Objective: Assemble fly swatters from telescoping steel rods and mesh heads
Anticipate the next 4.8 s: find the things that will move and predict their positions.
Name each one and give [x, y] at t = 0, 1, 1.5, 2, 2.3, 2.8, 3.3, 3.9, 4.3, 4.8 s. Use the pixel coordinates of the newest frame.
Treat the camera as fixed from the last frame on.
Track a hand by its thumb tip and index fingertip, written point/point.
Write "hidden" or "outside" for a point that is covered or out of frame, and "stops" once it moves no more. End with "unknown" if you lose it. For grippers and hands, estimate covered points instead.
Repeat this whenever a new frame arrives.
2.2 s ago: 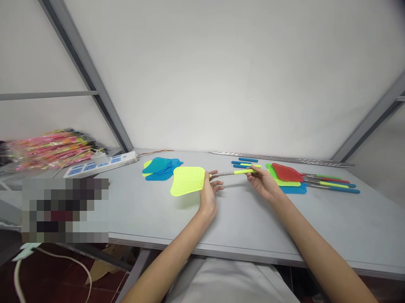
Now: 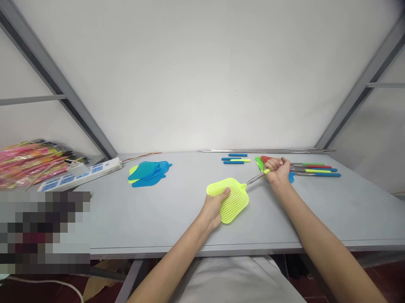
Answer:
yellow fly swatter: [234, 197] [238, 181] [263, 169] [274, 168] [279, 167] stops
left hand: [231, 189]/[231, 185] [226, 185]/[230, 184] [226, 188]/[230, 189] [227, 189]/[232, 191] [229, 190]/[234, 193] [232, 190]/[237, 197] [226, 166]/[228, 168] [218, 156]/[216, 152] [215, 153]/[214, 154] [216, 150]/[216, 151]
right hand: [282, 157]/[282, 166] [258, 157]/[258, 160] [292, 154]/[289, 157] unknown

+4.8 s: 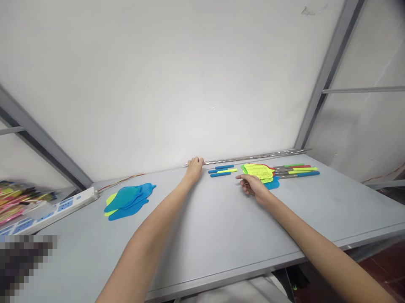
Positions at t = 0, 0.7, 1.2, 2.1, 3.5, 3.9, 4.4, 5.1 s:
telescoping steel rod: [254, 157] [258, 153] [264, 186] [274, 188] [258, 192] [257, 189] [258, 184] [255, 185]
left hand: [202, 164]/[203, 165] [193, 169]/[194, 171] [184, 195]/[184, 197] [184, 196]/[184, 196] [179, 204]/[170, 212] stops
right hand: [241, 177]/[238, 178] [238, 176]/[234, 177] [206, 185]/[196, 192] [212, 186]/[211, 199] [212, 194]/[224, 208] [212, 193]/[224, 207] [213, 190]/[223, 205] [212, 190]/[222, 206]

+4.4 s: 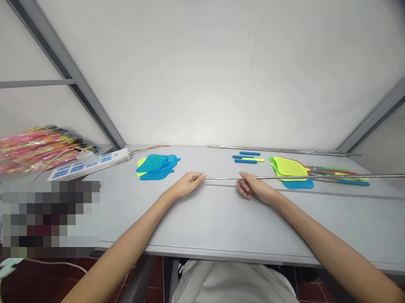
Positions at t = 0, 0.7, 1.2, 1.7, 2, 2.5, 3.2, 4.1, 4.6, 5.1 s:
telescoping steel rod: [299, 177] [292, 177] [285, 168] [266, 170] [257, 159] [256, 158] [254, 159] [255, 163] [253, 163] [256, 161]
left hand: [206, 176]/[196, 185] [204, 175]/[195, 184] [203, 173]/[198, 184] [208, 166]/[203, 176] [208, 161]/[204, 172] [210, 161]/[204, 171] [213, 165]/[207, 175] unknown
right hand: [240, 172]/[249, 190] [239, 172]/[248, 190] [239, 167]/[247, 183] [239, 165]/[247, 181] [237, 158]/[244, 172] [236, 157]/[242, 170] [249, 154]/[251, 168] [242, 158]/[244, 173] [240, 161]/[243, 173] [246, 158]/[247, 171]

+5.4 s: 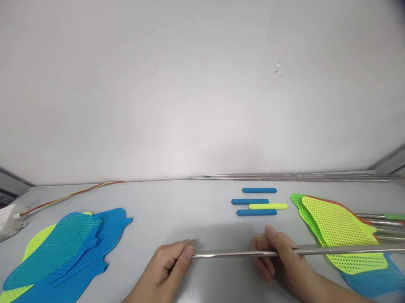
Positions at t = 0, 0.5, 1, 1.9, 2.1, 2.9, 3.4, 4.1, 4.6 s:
telescoping steel rod: [299, 252] [296, 261] [296, 257] [290, 242] [289, 241] [291, 240] [303, 236] [298, 253] [295, 267]
left hand: [192, 249]/[178, 276] [193, 250]/[180, 279] [195, 249]/[183, 279] [188, 238]/[178, 268] [185, 237]/[176, 265] [190, 239]/[179, 267] [192, 236]/[185, 263] [190, 234]/[181, 262] [194, 243]/[187, 270]
right hand: [267, 228]/[276, 277] [265, 237]/[270, 283] [264, 234]/[271, 279] [274, 217]/[280, 259] [271, 217]/[275, 262] [264, 222]/[274, 261] [264, 214]/[271, 251] [262, 229]/[271, 269] [259, 243]/[268, 286]

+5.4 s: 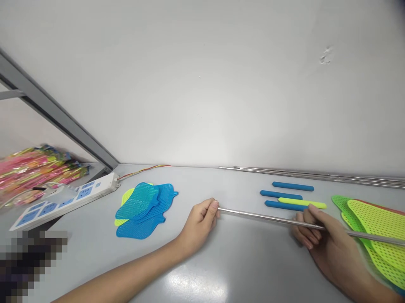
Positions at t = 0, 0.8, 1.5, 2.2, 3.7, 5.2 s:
telescoping steel rod: [311, 226] [309, 230] [308, 233] [291, 229] [306, 229] [311, 243]
left hand: [218, 202]/[218, 219] [218, 203]/[216, 222] [222, 210]/[217, 229] [222, 208]/[224, 225] [228, 219]/[231, 220] [232, 231]/[229, 238]
right hand: [311, 208]/[326, 237] [299, 213]/[309, 249] [294, 216]/[308, 251] [296, 217]/[308, 250] [295, 213]/[305, 245] [287, 226]/[297, 262]

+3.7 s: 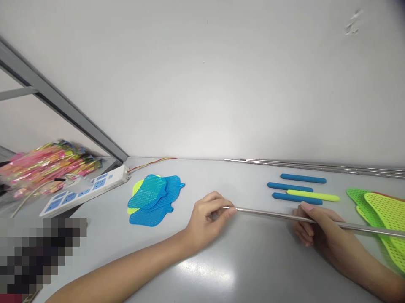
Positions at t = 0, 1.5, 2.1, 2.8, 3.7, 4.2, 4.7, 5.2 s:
telescoping steel rod: [315, 221] [320, 234] [316, 227] [318, 221] [317, 225] [315, 231] [317, 232] [317, 239]
left hand: [233, 210]/[236, 210] [237, 221]/[234, 228] [238, 216]/[233, 216] [222, 197]/[221, 213] [224, 194]/[223, 210] [225, 198]/[222, 216] [228, 203]/[219, 220] [231, 209]/[219, 225]
right hand: [304, 204]/[314, 236] [294, 217]/[304, 252] [293, 212]/[305, 245] [302, 207]/[313, 237] [295, 211]/[307, 244] [293, 217]/[302, 249] [294, 220]/[304, 253] [292, 225]/[300, 259]

